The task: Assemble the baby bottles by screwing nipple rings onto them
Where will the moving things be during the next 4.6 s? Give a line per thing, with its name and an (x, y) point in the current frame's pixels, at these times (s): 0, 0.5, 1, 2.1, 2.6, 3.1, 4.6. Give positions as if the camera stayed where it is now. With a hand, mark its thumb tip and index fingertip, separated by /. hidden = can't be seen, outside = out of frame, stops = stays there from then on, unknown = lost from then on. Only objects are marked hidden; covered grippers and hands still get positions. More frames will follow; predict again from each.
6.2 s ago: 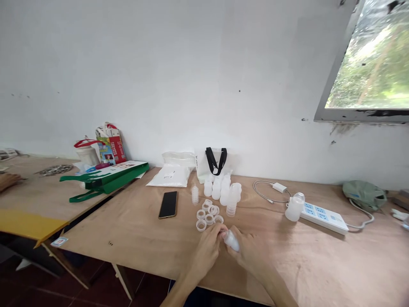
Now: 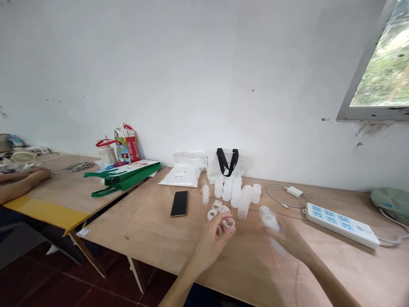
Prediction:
translucent baby bottle: (273, 227) (250, 252) (236, 258) (249, 248) (248, 244) (272, 235) (255, 255)
clear bottle cap: (265, 212) (240, 240) (233, 251) (237, 235) (235, 233) hidden (246, 184)
white screw ring: (268, 217) (243, 244) hidden (243, 240) (243, 237) (269, 229) (249, 250)
clear silicone nipple: hidden hidden hidden hidden hidden (260, 220) (240, 245)
left hand: (233, 227)/(233, 219) (247, 247)/(244, 239) (235, 232)/(228, 256) (244, 239)/(241, 234) (240, 235)/(238, 227) unknown

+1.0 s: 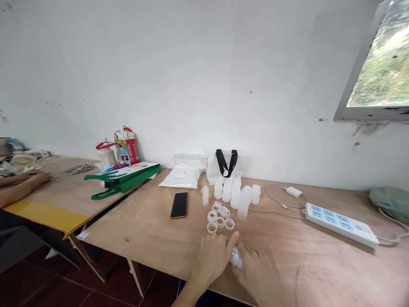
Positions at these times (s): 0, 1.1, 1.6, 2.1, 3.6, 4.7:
translucent baby bottle: (236, 258) (246, 249) (244, 245) (268, 236) (252, 255) (265, 245)
clear bottle cap: (233, 252) (236, 236) (234, 234) hidden (246, 185) (246, 185)
white screw ring: hidden (242, 241) (241, 238) (267, 229) (248, 250) (218, 207)
clear silicone nipple: hidden hidden hidden (262, 221) (241, 246) (213, 205)
left hand: (235, 233)/(228, 257) (243, 240)/(241, 234) (239, 235)/(237, 228) unknown

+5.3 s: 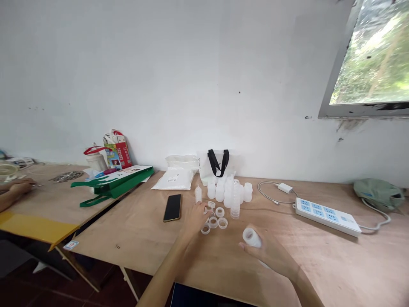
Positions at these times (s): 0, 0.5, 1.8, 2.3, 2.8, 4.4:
translucent baby bottle: (254, 240) (254, 239) (253, 237) (249, 246) (238, 246) hidden
white screw ring: (208, 213) (211, 217) (213, 220) stops
left hand: (210, 211)/(209, 210) (213, 215)/(213, 213) (199, 184)/(200, 181) (235, 230)/(239, 219) (235, 230)/(235, 236) (194, 212)/(196, 205)
right hand: (242, 242)/(251, 245) (243, 241)/(251, 244) (242, 237)/(251, 241) (236, 246)/(242, 245) unknown

